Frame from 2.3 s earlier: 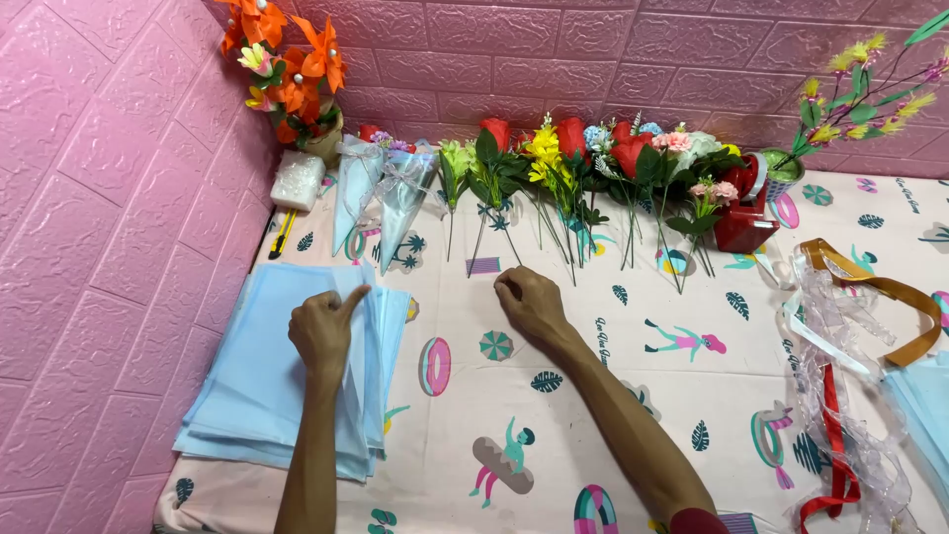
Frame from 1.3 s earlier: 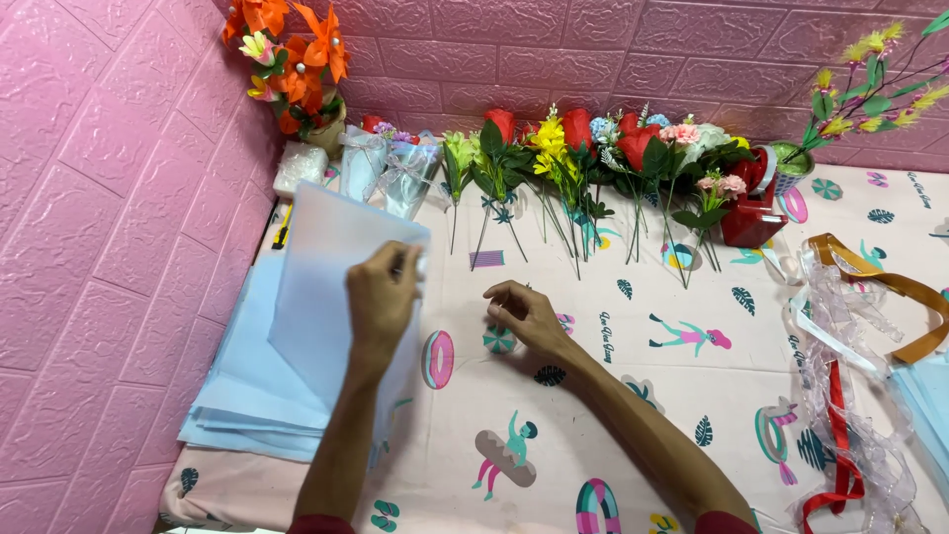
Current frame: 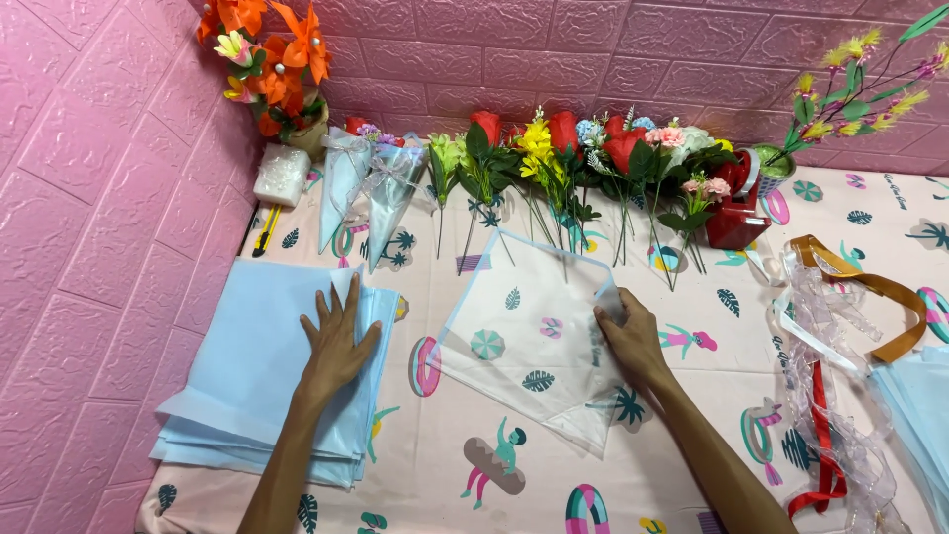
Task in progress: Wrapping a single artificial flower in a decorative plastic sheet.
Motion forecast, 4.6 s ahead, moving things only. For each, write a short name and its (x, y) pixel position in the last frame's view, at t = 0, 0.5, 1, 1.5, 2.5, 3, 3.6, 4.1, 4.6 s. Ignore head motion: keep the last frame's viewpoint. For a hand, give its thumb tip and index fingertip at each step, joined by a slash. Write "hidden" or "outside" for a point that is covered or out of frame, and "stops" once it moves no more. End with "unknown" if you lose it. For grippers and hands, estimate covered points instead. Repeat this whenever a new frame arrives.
translucent blue-edged plastic sheet: (531, 338) (540, 306) (536, 304) (536, 305) (551, 297) stops
left hand: (374, 327)/(355, 276) (548, 330)/(539, 280) (556, 343)/(542, 289) (495, 308)/(483, 273) (516, 320)/(526, 302) (521, 308)/(527, 311) (507, 313)/(522, 310) (517, 314)/(522, 300) (516, 312)/(520, 306)
right hand: (597, 308)/(597, 294) (622, 304)/(617, 285) (575, 314)/(573, 285) (588, 312)/(588, 282) (560, 333)/(562, 335) (560, 306)/(558, 308) (580, 315)/(567, 314) (581, 320)/(567, 322) (563, 313)/(561, 320)

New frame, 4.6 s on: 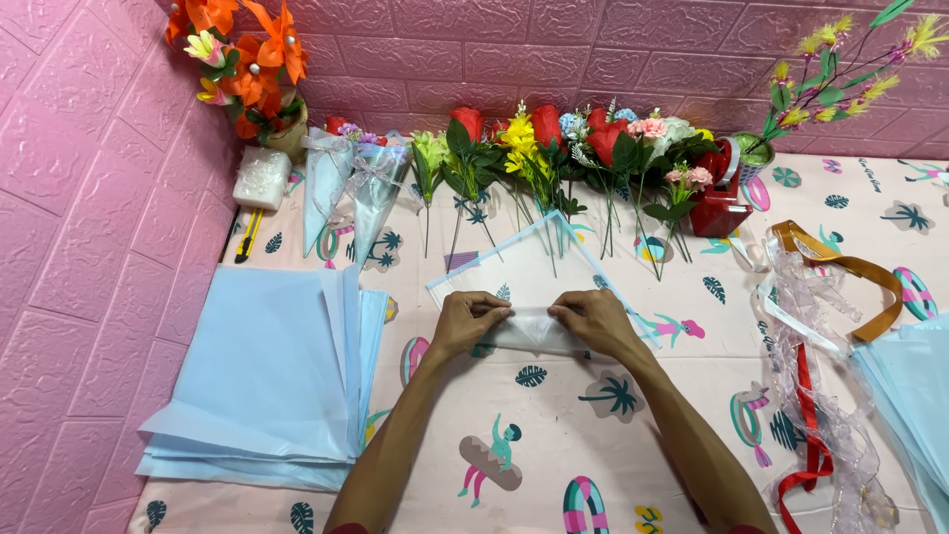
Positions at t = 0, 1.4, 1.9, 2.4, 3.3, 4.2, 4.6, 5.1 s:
translucent blue-edged plastic sheet: (540, 291) (536, 322) (538, 308) stops
red artificial rose: (464, 162) (464, 162) (464, 162) (464, 162) (464, 162) (468, 147) (532, 205) (534, 219)
left hand: (507, 309)/(511, 303) (517, 320)/(521, 293) (538, 327)/(533, 288) (504, 309)/(509, 277) (483, 299)/(496, 281) (458, 225)/(457, 214) (525, 310)/(528, 296) (541, 332)/(538, 320)
right hand: (554, 308)/(552, 315) (566, 331)/(570, 297) (544, 307)/(547, 272) (563, 305)/(570, 268) (513, 318)/(517, 280) (517, 316)/(523, 279) (540, 302)/(533, 285) (537, 300)/(532, 293)

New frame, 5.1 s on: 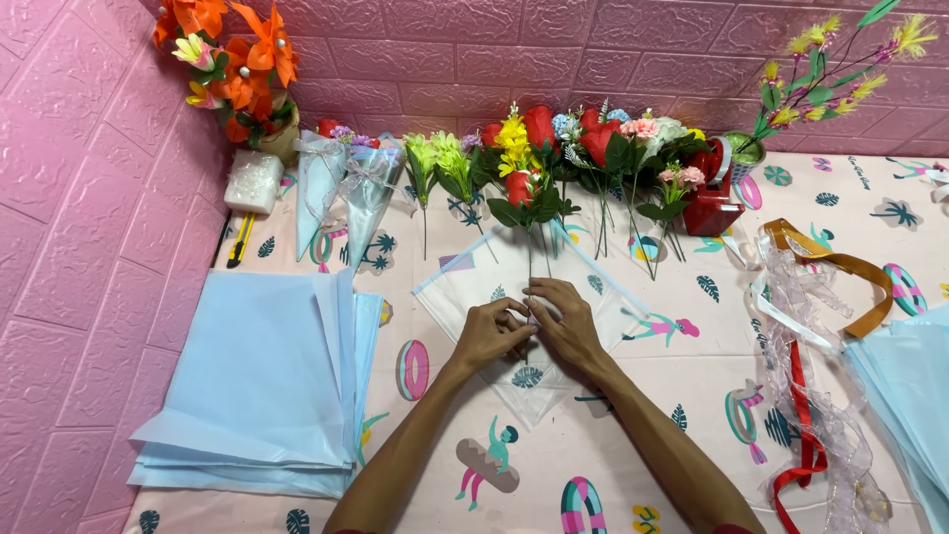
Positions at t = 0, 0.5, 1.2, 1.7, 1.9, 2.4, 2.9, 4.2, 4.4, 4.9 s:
red artificial rose: (526, 220) (543, 218) (531, 235) (525, 238) (527, 239) (529, 240) (527, 238) (539, 228) (518, 229) (498, 243)
pale green flower sprig: (421, 177) (421, 177) (421, 177) (421, 177) (421, 177) (424, 178) (463, 168) (503, 217) (485, 224) (472, 239)
left hand: (535, 332)/(531, 320) (530, 332)/(534, 326) (520, 313)/(520, 299) (523, 320)/(523, 296) (488, 287)/(482, 265) (426, 240)/(425, 234) (479, 246)/(475, 233) (524, 300)/(521, 274) (512, 285)/(516, 282) (496, 272)/(500, 280)
right hand: (531, 301)/(525, 293) (533, 300)/(533, 302) (538, 306)/(543, 319) (531, 307)/(543, 317) (535, 307)/(546, 322) (532, 308)/(547, 323) (533, 305)/(546, 320) (525, 302)/(527, 303) (515, 317)/(520, 314) (510, 327)/(514, 325)

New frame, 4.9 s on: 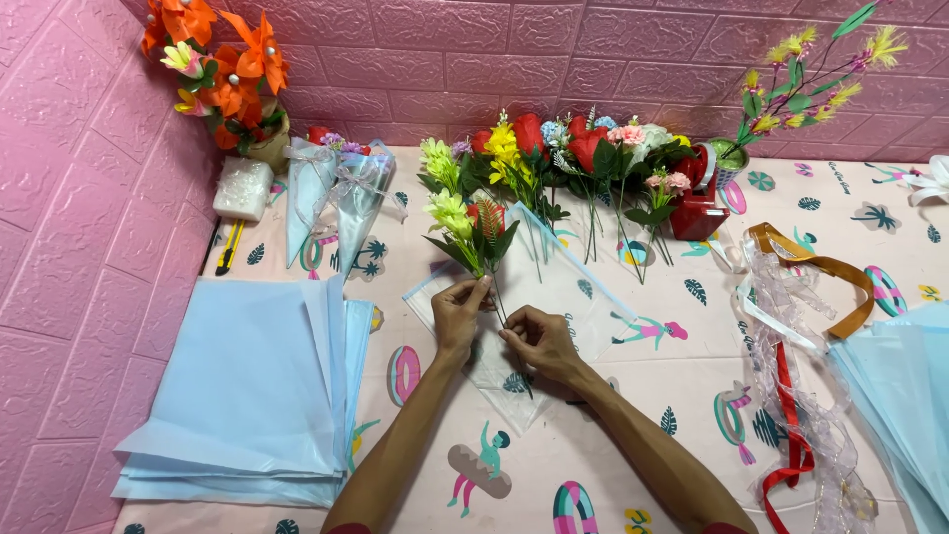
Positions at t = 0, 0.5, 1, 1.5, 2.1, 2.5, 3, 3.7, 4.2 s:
red artificial rose: (489, 249) (514, 238) (504, 244) (512, 242) (494, 236) (430, 230) (436, 230) (442, 232) (461, 224)
pale green flower sprig: (463, 245) (474, 246) (479, 239) (485, 236) (470, 233) (405, 235) (411, 234) (416, 233) (436, 226)
pale green flower sprig: (445, 175) (445, 175) (445, 175) (445, 175) (445, 175) (445, 175) (443, 173) (455, 159) (497, 208)
left hand: (488, 278)/(492, 286) (499, 289)/(500, 294) (504, 287)/(502, 287) (513, 291)/(511, 290) (497, 288)/(497, 280) (457, 276)/(455, 270) (456, 278)/(456, 273) (459, 280)/(459, 276) (476, 274)/(476, 269)
right hand: (502, 333)/(506, 330) (511, 319)/(515, 315) (501, 330)/(505, 327) (505, 328)/(510, 336) (497, 339)/(502, 343) (490, 284)/(490, 279) (474, 226)/(476, 223) (499, 172)/(492, 172) (506, 287)/(501, 276)

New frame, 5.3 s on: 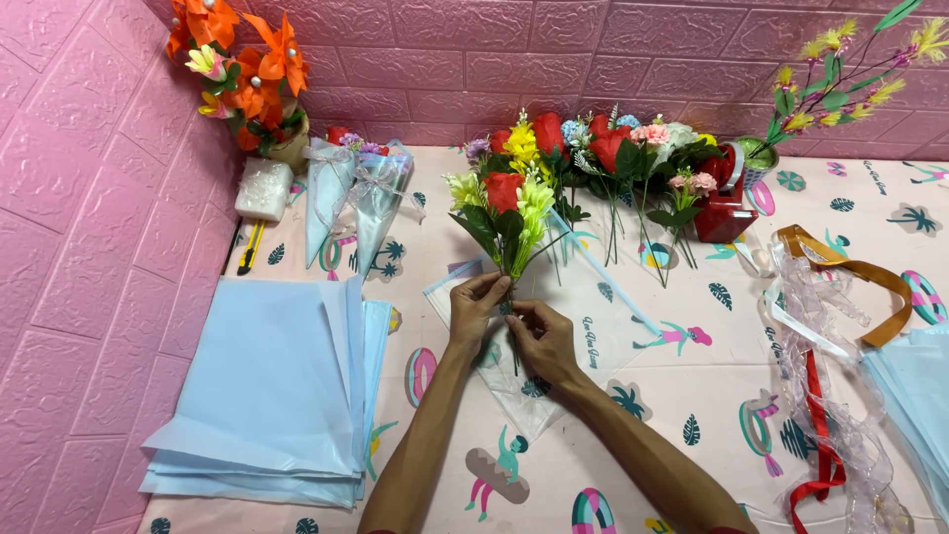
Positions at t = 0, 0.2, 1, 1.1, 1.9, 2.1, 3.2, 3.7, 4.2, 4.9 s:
red artificial rose: (504, 230) (502, 228) (506, 228) (506, 229) (516, 227) (514, 228) (510, 221) (476, 215) (542, 233) (558, 229)
pale green flower sprig: (477, 223) (475, 221) (476, 222) (476, 222) (487, 220) (485, 221) (481, 218) (447, 216) (515, 225) (531, 216)
pale green flower sprig: (529, 225) (525, 224) (529, 228) (530, 227) (542, 225) (540, 226) (536, 221) (501, 212) (570, 234) (589, 231)
left hand: (510, 277)/(508, 271) (513, 279)/(513, 270) (516, 285)/(518, 284) (515, 286)/(516, 282) (525, 295)/(527, 290) (524, 298)/(525, 295) (528, 298)/(528, 291) (506, 288)/(512, 288) (546, 315)/(551, 312) (549, 315)/(557, 303)
right hand: (506, 317)/(506, 305) (510, 313)/(509, 302) (510, 314)/(508, 307) (511, 315)/(508, 306) (515, 313)/(512, 307) (515, 313)/(510, 307) (518, 312)/(511, 313) (538, 289)/(526, 294) (528, 299)/(528, 302) (542, 284)/(541, 294)

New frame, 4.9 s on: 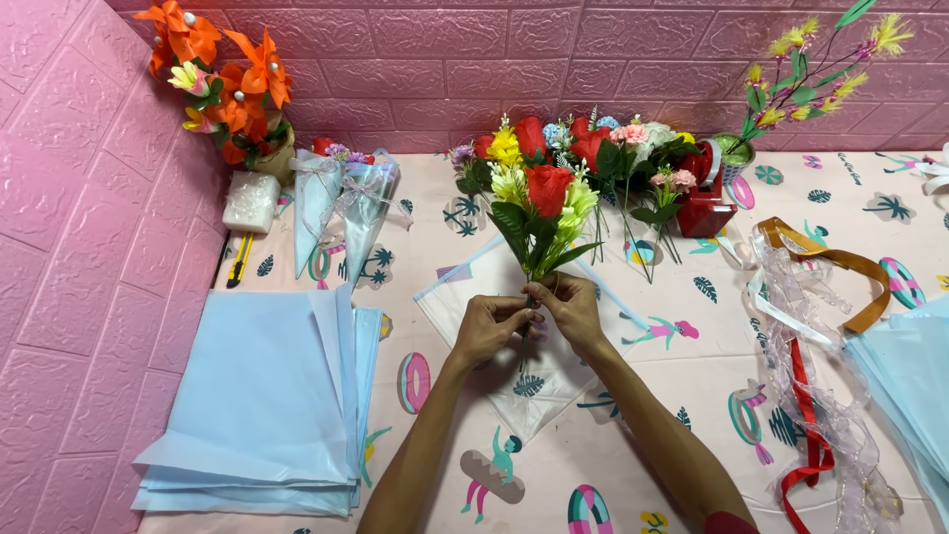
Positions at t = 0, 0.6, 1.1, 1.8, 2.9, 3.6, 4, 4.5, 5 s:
red artificial rose: (540, 228) (541, 222) (536, 226) (523, 229) stops
pale green flower sprig: (513, 217) (513, 213) (507, 219) (499, 222) stops
pale green flower sprig: (566, 227) (565, 220) (561, 223) (545, 226) stops
left hand: (535, 313)/(542, 301) (538, 311)/(547, 298) (541, 314)/(547, 308) (530, 309)/(535, 303) (523, 312)/(528, 314) stops
right hand: (527, 283)/(526, 292) (531, 278)/(531, 288) (525, 289)/(527, 293) (525, 298)/(523, 276) (732, 188)/(730, 200) (740, 232)/(738, 236) (647, 243)/(645, 242) (517, 298)/(520, 308) (510, 298)/(526, 304)

